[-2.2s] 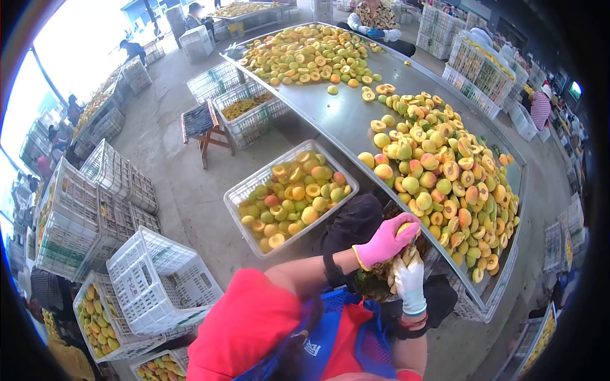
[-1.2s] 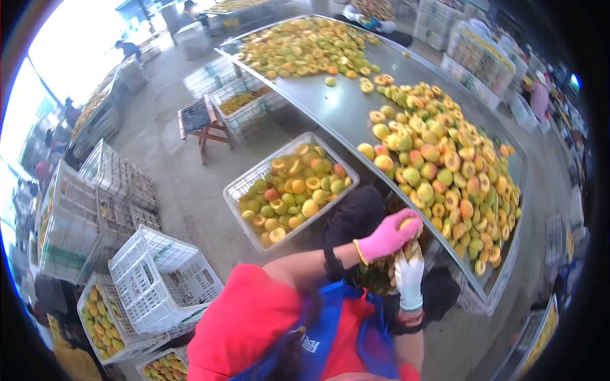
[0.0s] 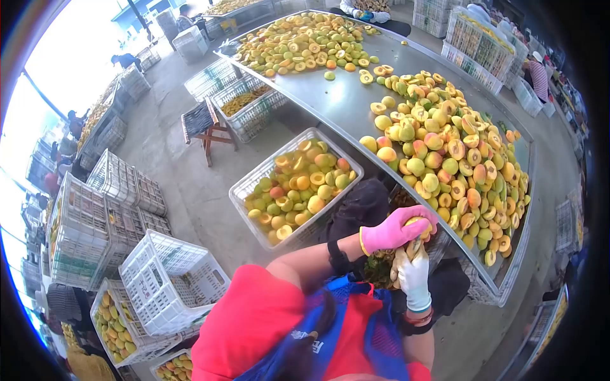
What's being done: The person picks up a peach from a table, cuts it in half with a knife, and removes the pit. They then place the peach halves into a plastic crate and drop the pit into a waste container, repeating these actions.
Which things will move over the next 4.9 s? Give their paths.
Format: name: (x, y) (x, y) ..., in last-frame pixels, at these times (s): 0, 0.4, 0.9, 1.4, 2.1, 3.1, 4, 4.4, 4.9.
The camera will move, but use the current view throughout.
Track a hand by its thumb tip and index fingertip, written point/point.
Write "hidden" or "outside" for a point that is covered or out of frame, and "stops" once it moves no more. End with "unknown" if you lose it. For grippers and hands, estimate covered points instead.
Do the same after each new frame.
pitting knife with wooden handle: (414, 249) (409, 253) (409, 264) (407, 255) (410, 252) (411, 248) (412, 232) (407, 239) (408, 244)
yellow-green peach half: (417, 226) (414, 231) (416, 242) (409, 221) hidden hidden hidden hidden hidden
orange-yellow peach half: (386, 154) (386, 154) (386, 154) (386, 154) (386, 154) (402, 159) (413, 214) (411, 214) (417, 224)
left hand: (426, 225)/(435, 224) (425, 234)/(431, 235) (428, 246)/(433, 247) (409, 195)/(420, 209) (362, 143)/(354, 128) (399, 150)/(409, 153) (411, 197)/(421, 199) (412, 209)/(417, 202) (421, 218)/(429, 216)
right hand: (400, 251)/(404, 251) (395, 259)/(400, 259) (398, 268)/(401, 274) (393, 262)/(396, 265) (401, 253)/(402, 258) (401, 255)/(403, 255) (401, 239)/(407, 236) (393, 244)/(396, 242) (397, 247)/(401, 254)

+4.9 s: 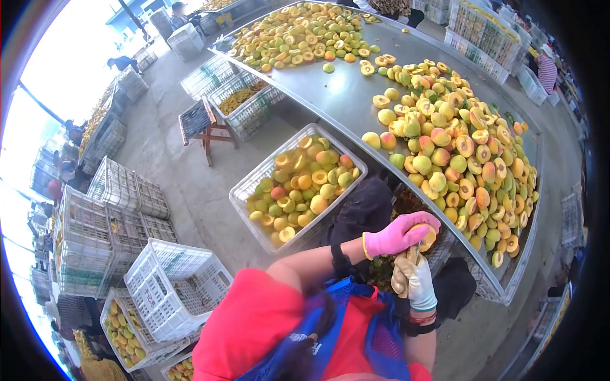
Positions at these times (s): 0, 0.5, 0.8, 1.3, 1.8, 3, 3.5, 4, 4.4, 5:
pitting knife with wooden handle: (414, 255) (420, 256) (425, 256) (421, 252) (420, 251) (433, 240) (430, 245) (424, 250) (427, 260) (432, 251)
orange-yellow peach half: (423, 235) (430, 226) (366, 175) hidden hidden hidden hidden hidden hidden hidden
red-blushed peach half: (388, 140) (388, 140) (388, 140) (388, 140) (389, 137) (429, 203) (434, 223) (437, 231) (439, 241) hidden
left hand: (427, 230)/(437, 227) (431, 210)/(440, 212) (362, 162)/(364, 161) (364, 145)/(357, 129) (398, 159)/(397, 139) (431, 192)/(443, 189) (440, 222)/(446, 211) (440, 230)/(450, 223) (441, 233)/(449, 233) (339, 159)/(329, 146)
right hand: (402, 258)/(405, 266) (411, 262)/(410, 266) (416, 258)/(416, 263) (411, 256)/(413, 259) (409, 258)/(411, 259) (418, 250)/(421, 244) (411, 257)/(417, 247) (408, 254)/(412, 249) (417, 267)/(418, 269) (416, 260)/(421, 251)

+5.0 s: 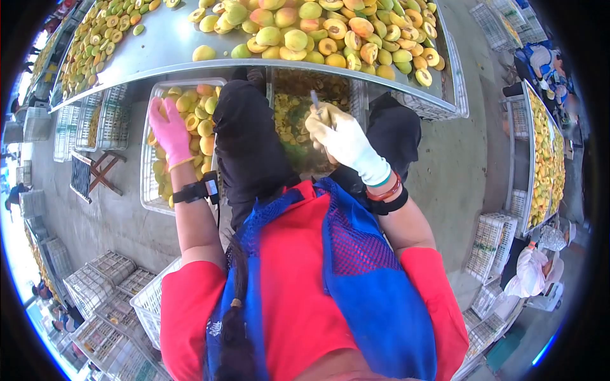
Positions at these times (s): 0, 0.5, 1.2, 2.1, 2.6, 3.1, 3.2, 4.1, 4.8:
pitting knife with wooden handle: (321, 112) hidden hidden (334, 106) (318, 111) (319, 116) (318, 117) (318, 123) (314, 141)
yellow peach half: (204, 54) (204, 54) (209, 51) (257, 62) (298, 93) (304, 91) (304, 93) (306, 97) (318, 111)
left hand: (168, 102)/(156, 99) (190, 74)/(179, 67) (218, 53)/(202, 48) (231, 59)/(263, 50) (287, 79)/(299, 65) (305, 94)/(304, 72) (307, 95)/(305, 74) (310, 97)/(312, 78) (312, 103)/(327, 99)
right hand: (306, 135)/(309, 121) (443, 82)/(388, 70) (532, 145)/(513, 143) (361, 81)/(335, 84) (303, 131)/(310, 118) (306, 128)/(308, 131) (306, 127)/(308, 128) (306, 138)/(305, 137) (303, 154)/(311, 155)

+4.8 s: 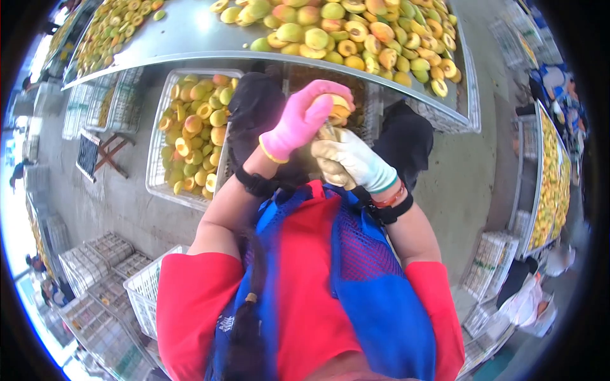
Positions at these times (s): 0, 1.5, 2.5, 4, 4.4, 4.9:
pitting knife with wooden handle: (329, 136) (329, 129) (333, 113) (335, 149) (335, 134) (333, 125)
golden peach half: (277, 40) (273, 34) (317, 87) (284, 87) hidden hidden
left hand: (331, 98)/(345, 96) (285, 40)/(272, 31) (292, 54)/(330, 64) (261, 56)/(295, 72) (192, 68)/(205, 71) (229, 87)/(226, 76)
right hand: (317, 148)/(324, 151) (319, 134)/(319, 139) (325, 125)/(333, 119) (326, 160)/(330, 165) (327, 141)/(330, 145) (326, 133)/(330, 136)

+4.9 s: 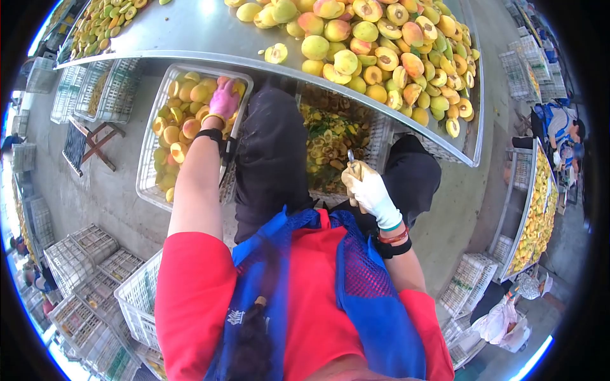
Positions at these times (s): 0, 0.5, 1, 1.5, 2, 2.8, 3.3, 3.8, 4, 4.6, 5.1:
pitting knife with wooden handle: (354, 169) (354, 170) (352, 169) (360, 169) (375, 171) (365, 175) (366, 194) (361, 193) (361, 200) (357, 188) (343, 167)
small green peach half: (275, 53) (275, 53) (277, 52) (310, 66) (367, 155) (377, 161) (374, 166) (367, 168) (372, 172) (279, 106) hidden
left hand: (236, 94)/(233, 80) (241, 91)/(242, 88) (282, 60)/(263, 52) (323, 72)/(321, 56) (376, 149)/(388, 138) (380, 154)/(389, 153) (378, 150)/(388, 166) (370, 155)/(381, 164) (372, 159)/(384, 172) (268, 92)/(282, 84) (222, 85)/(210, 76)
right hand: (345, 177)/(348, 180) (345, 178)/(347, 179) (342, 180)/(345, 175) (349, 185)/(354, 176) (362, 183)/(373, 182) (353, 187)/(354, 174) (349, 204)/(352, 206) (343, 206)/(345, 199) (339, 210)/(342, 208) (344, 198)/(348, 204) (333, 175)/(338, 181)

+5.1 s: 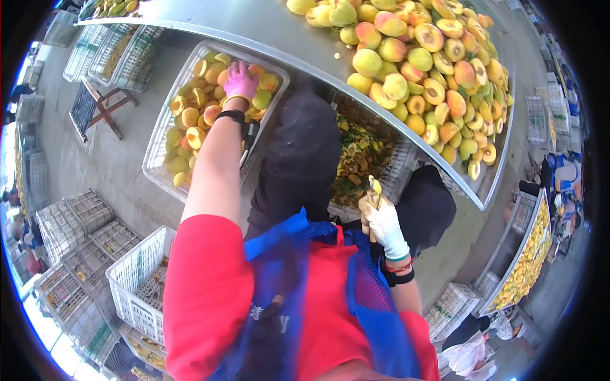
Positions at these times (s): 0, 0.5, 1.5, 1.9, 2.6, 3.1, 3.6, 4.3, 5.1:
pitting knife with wooden handle: (373, 197) (376, 190) (382, 201) (398, 224) (409, 245) (419, 253) (417, 258) (402, 249) (390, 250)
large yellow peach half: hidden hidden (380, 101) (402, 171) (415, 223) (419, 240) (419, 241) (418, 242) (403, 231)
left hand: (256, 75)/(244, 63) (267, 63)/(260, 53) (374, 74)/(393, 103) (398, 146)/(415, 161) (417, 208)/(434, 197) (422, 247)/(441, 210) (413, 252)/(438, 225) (421, 243)/(429, 219) (416, 231)/(421, 231)
right hand: (362, 203)/(364, 209) (365, 198)/(367, 197) (368, 215)/(373, 205) (383, 236)/(385, 228) (398, 252)/(389, 254) (410, 259)/(400, 264) (409, 258)/(400, 266) (386, 257)/(386, 267) (375, 254)/(378, 256)

